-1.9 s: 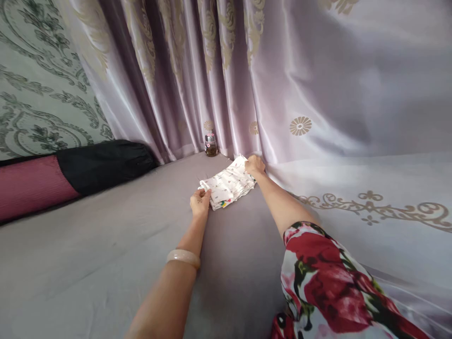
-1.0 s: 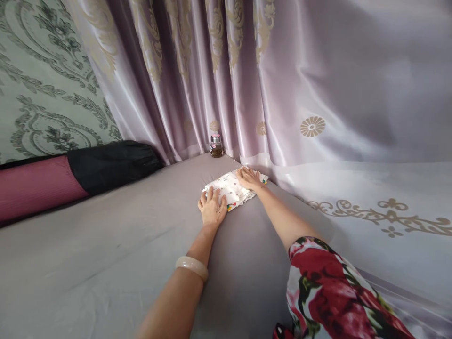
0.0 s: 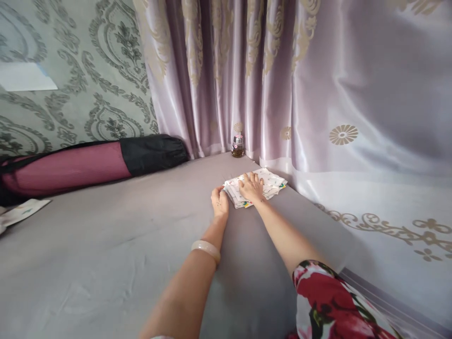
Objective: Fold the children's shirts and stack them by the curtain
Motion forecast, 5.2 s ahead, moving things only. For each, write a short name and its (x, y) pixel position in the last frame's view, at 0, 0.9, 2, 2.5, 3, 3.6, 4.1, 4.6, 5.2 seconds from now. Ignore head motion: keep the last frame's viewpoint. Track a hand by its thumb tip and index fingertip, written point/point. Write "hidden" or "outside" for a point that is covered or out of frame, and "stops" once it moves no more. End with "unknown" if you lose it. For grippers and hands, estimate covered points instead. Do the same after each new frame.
pink heart-print long-sleeve child's shirt: hidden outside outside hidden hidden outside (39, 224) (60, 246) (75, 240)
left hand: (221, 193)/(224, 187) (129, 226)/(139, 219) outside unknown
right hand: (241, 181)/(245, 175) (227, 185)/(228, 181) (167, 234)/(166, 224) (166, 235)/(165, 224) (166, 235)/(166, 224) (166, 235)/(165, 224) (161, 235)/(156, 229) (130, 223)/(129, 211) (140, 201)/(140, 208)

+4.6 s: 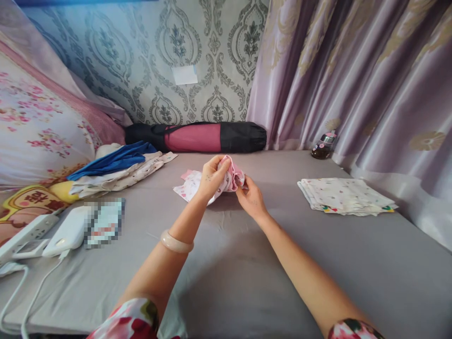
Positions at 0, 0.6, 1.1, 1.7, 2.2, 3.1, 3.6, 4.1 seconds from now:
pink heart-print long-sleeve child's shirt: (210, 182) (213, 182) (223, 171) (250, 182) (247, 183) (201, 198) (226, 157) (221, 155)
left hand: (231, 159)/(230, 162) (231, 194)/(234, 189) (224, 176)/(222, 170) (223, 171)/(226, 170) (223, 164)/(224, 160) (170, 118)/(171, 123) (189, 105)/(187, 106) (188, 106)/(190, 109)
right hand: (235, 184)/(234, 176) (242, 171)/(238, 177) (247, 169)/(246, 175) (273, 163)/(271, 164) (281, 164)/(277, 164) (265, 124)/(265, 127) (262, 108)/(260, 116) (263, 111)/(263, 118)

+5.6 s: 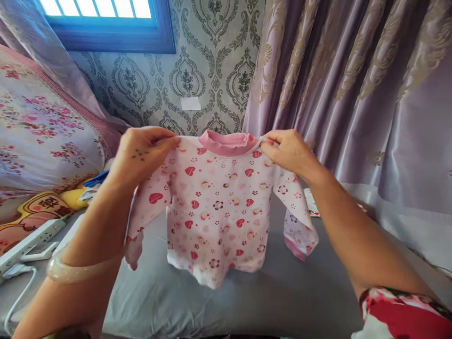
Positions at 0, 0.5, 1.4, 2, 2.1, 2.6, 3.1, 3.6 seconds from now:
pink heart-print long-sleeve child's shirt: (219, 207) (220, 220) (217, 213) (218, 210) (220, 209) (220, 209) (216, 206) (218, 204)
left hand: (178, 142)/(179, 141) (203, 178)/(203, 180) (202, 179)/(203, 180) (203, 178)/(204, 179) (214, 181)/(214, 182) (220, 188)/(219, 186) (253, 220)/(249, 220) (251, 225)/(249, 223)
right hand: (263, 146)/(261, 153) (245, 180)/(243, 181) (237, 179)/(236, 182) (238, 180)/(235, 178) (228, 185)/(227, 180) (229, 187)/(227, 181) (269, 202)/(271, 199) (254, 210)/(251, 212)

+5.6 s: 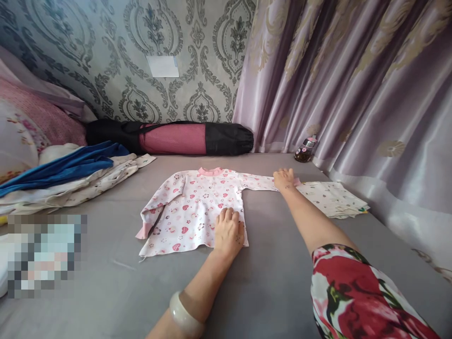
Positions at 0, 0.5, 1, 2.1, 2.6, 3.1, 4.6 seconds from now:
left hand: (240, 222)/(239, 218) (248, 229)/(243, 213) (243, 240)/(244, 238) (216, 209)/(223, 211) (168, 203)/(174, 197) (131, 218)/(129, 220) (111, 178)/(120, 177)
right hand: (268, 175)/(266, 174) (223, 182)/(226, 175) (224, 183)/(226, 176) (218, 208)/(217, 194) (212, 210)/(214, 198) unknown

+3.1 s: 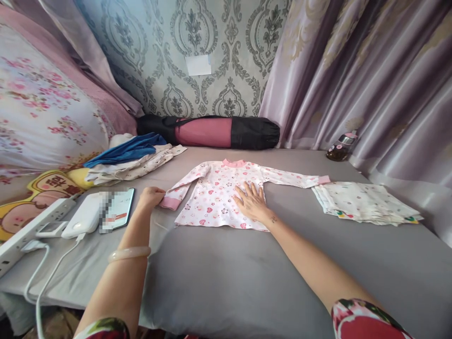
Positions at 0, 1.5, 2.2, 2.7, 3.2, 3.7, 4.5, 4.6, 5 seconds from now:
left hand: (168, 194)/(166, 196) (156, 161)/(162, 161) (164, 164)/(165, 164) (192, 183)/(189, 184) (194, 201)/(190, 192) (192, 203)/(194, 200) (201, 183)/(202, 181) (200, 181)/(201, 178) (199, 179)/(201, 177)

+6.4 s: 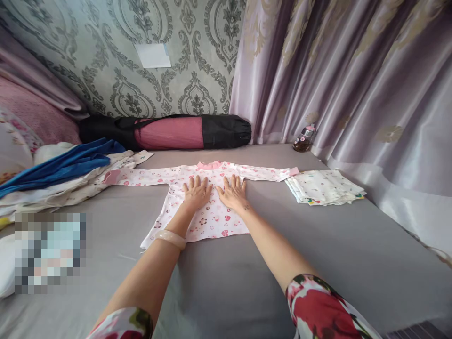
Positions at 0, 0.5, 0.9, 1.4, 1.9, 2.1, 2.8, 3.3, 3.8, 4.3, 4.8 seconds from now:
pink heart-print long-sleeve child's shirt: (205, 202) (205, 202) (205, 202) (205, 202) (206, 203) (207, 200) (215, 194) (211, 197) (206, 201) stops
left hand: (211, 185)/(206, 178) (212, 183)/(205, 176) (212, 183)/(205, 177) (212, 183)/(205, 177) (230, 177)/(233, 172) (239, 174)/(240, 171) (245, 177)/(243, 167) (228, 171)/(226, 163) (194, 169)/(194, 168) (199, 171)/(198, 168) (192, 166)/(191, 163)
right hand: (218, 187)/(226, 177) (228, 179)/(228, 181) (253, 170)/(251, 169) (273, 173)/(278, 171) (274, 168)/(277, 163) (279, 162)/(282, 158) (269, 149)/(268, 141) (256, 151)/(256, 143) (223, 167)/(219, 151) (213, 184)/(203, 179) (250, 161)/(247, 154)

